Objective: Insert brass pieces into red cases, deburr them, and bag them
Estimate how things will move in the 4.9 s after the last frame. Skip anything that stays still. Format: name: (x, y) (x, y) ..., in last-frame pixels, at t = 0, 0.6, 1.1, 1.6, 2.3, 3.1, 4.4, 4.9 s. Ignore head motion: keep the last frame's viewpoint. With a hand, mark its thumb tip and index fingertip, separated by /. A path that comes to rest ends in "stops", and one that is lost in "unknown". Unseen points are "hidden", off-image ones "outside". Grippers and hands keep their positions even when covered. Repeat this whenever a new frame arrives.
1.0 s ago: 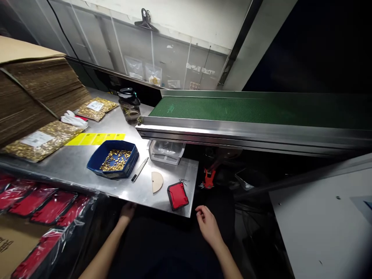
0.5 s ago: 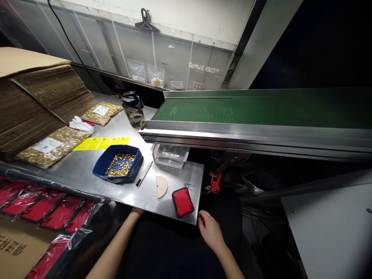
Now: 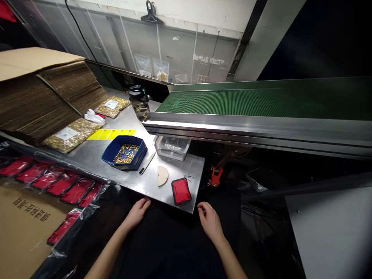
red case with black rim: (181, 191) (181, 191) (181, 191) (181, 191) (181, 191) (183, 191) (198, 230) (186, 240)
small clear plastic bag: hidden hidden (174, 147) (177, 153) (180, 226) (167, 229) (184, 217) (193, 215)
left hand: (154, 198)/(150, 205) (171, 158)/(170, 159) (179, 141)/(177, 140) (175, 153)/(173, 159) (168, 219)/(171, 220) (158, 227)/(149, 234) (182, 205)/(169, 218) (187, 203)/(173, 214)
right hand: (201, 208)/(197, 209) (200, 206)/(196, 206) (203, 205)/(200, 206) (184, 175)/(187, 169) (189, 228)/(197, 241) (186, 201)/(182, 204) (199, 245)/(198, 244) (192, 255)/(191, 261)

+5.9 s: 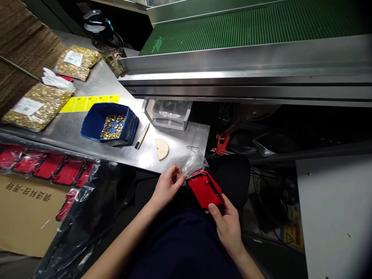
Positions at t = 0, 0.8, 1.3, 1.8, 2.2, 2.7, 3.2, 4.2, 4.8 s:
red case with black rim: (205, 190) (195, 186) (200, 188) (202, 183) (184, 178) (182, 177) (185, 202) (184, 224) (179, 214)
small clear plastic bag: (195, 165) (197, 170) (200, 174) (201, 177) (180, 177) (182, 175) (186, 199) (186, 225) (182, 211)
left hand: (185, 176)/(182, 176) (182, 173)/(178, 185) (186, 180)/(183, 188) (201, 197)/(206, 193) (170, 178)/(168, 180) (163, 174)/(161, 181) (179, 184)/(187, 183) (199, 201)/(203, 174) (190, 205)/(192, 196)
right hand: (209, 203)/(206, 196) (207, 201)/(200, 195) (206, 201)/(204, 201) (205, 198)/(204, 199) (186, 189)/(187, 177) (207, 181)/(200, 183) (195, 179)/(194, 179) (191, 208)/(190, 200) (200, 203)/(199, 191)

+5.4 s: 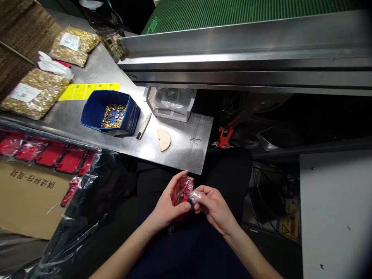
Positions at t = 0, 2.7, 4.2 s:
red case with black rim: (184, 197) (42, 190) (42, 190)
small clear plastic bag: (185, 196) (42, 190) (42, 190)
left hand: (191, 204)/(188, 173) (42, 189)/(27, 192) (183, 154)/(187, 154)
right hand: (193, 195)/(192, 197) (238, 167)/(241, 167) (277, 176)/(279, 173)

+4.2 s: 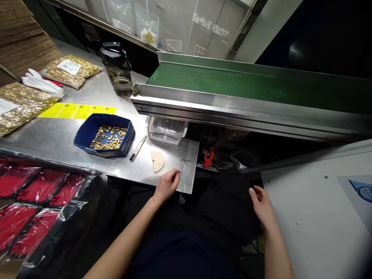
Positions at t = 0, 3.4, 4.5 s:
left hand: (179, 175)/(181, 174) (116, 138)/(113, 135) (118, 134)/(119, 133)
right hand: (252, 189)/(253, 187) (231, 184)/(231, 184) (235, 182)/(233, 182)

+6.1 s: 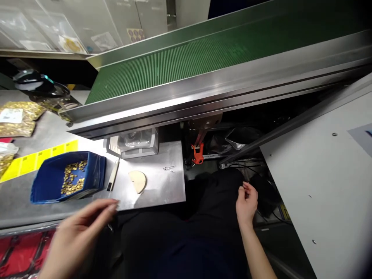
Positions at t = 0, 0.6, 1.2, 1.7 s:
left hand: (114, 209)/(115, 203) (195, 259)/(186, 238) (195, 243)/(195, 232) (193, 241)/(194, 245)
right hand: (243, 187)/(244, 183) (190, 254)/(186, 253) (201, 242)/(200, 246) (204, 241)/(202, 242)

